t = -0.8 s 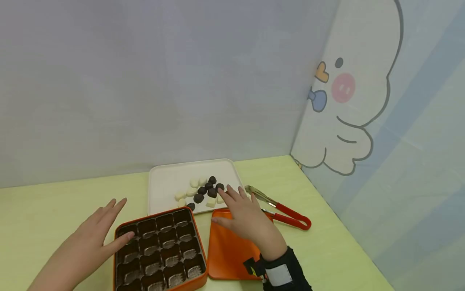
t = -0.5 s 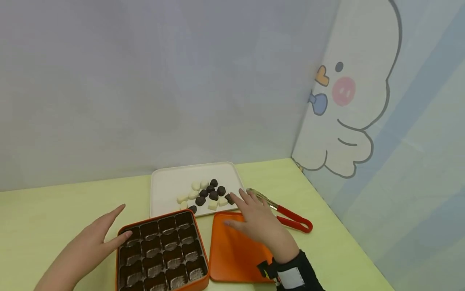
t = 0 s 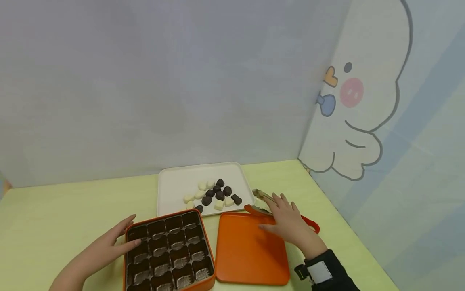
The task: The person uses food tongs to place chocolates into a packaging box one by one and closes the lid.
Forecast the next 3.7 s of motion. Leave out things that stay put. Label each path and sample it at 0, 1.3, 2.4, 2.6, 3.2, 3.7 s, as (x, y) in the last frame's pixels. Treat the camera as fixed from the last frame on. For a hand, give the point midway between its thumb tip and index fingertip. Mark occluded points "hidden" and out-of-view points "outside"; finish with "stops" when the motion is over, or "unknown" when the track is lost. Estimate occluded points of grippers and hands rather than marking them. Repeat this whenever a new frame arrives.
metal tongs with red handle: (280, 212) (279, 209) (234, 196) (231, 194) (233, 189) (207, 194)
dark chocolate: (199, 209) (199, 209) (199, 209) (199, 206) (199, 199) (170, 206)
right hand: (253, 204) (268, 210) (225, 196) (223, 195) (226, 189) (204, 193)

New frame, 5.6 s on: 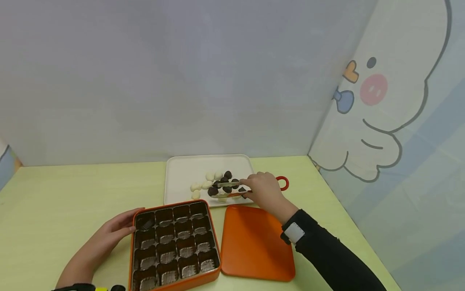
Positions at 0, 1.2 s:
dark chocolate: (213, 191) (205, 186)
right hand: (236, 185) (227, 181)

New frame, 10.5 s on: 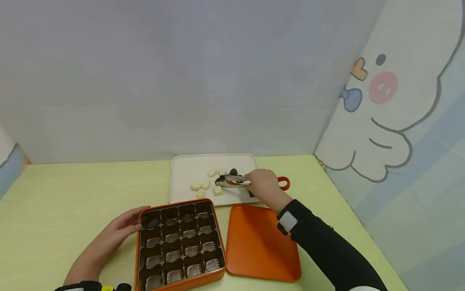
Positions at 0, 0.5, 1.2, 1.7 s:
metal tongs with red handle: (252, 182) (261, 185) (244, 199) (245, 199)
dark chocolate: (219, 182) (224, 184) (205, 203) (204, 213)
right hand: (239, 181) (246, 183) (233, 197) (233, 195)

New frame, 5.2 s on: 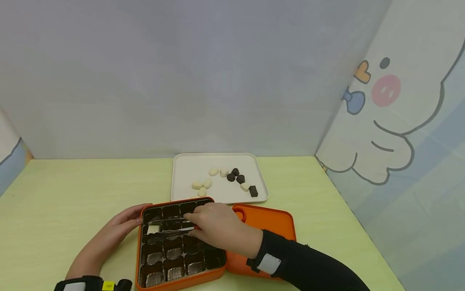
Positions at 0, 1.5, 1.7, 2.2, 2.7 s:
metal tongs with red handle: (197, 223) (237, 194) (237, 194) (251, 193) (248, 191)
oval white chocolate: (202, 192) (202, 192) (201, 189) (216, 187) (216, 185)
right hand: (187, 217) (227, 193) (227, 192) (237, 192) (236, 188)

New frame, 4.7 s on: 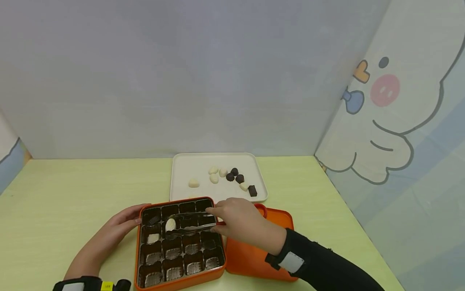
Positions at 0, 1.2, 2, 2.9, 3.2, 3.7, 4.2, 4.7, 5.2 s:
metal tongs with red handle: (216, 218) (249, 199) (230, 196) (228, 195) (237, 196) (251, 201) (257, 203) (251, 199) (251, 196)
small white chocolate: (193, 184) (193, 184) (193, 184) (197, 182) (206, 184) (218, 189) (218, 191) (215, 194) (218, 186)
right hand: (207, 213) (235, 193) (220, 191) (218, 192) (225, 192) (239, 199) (241, 197) (238, 196) (235, 191)

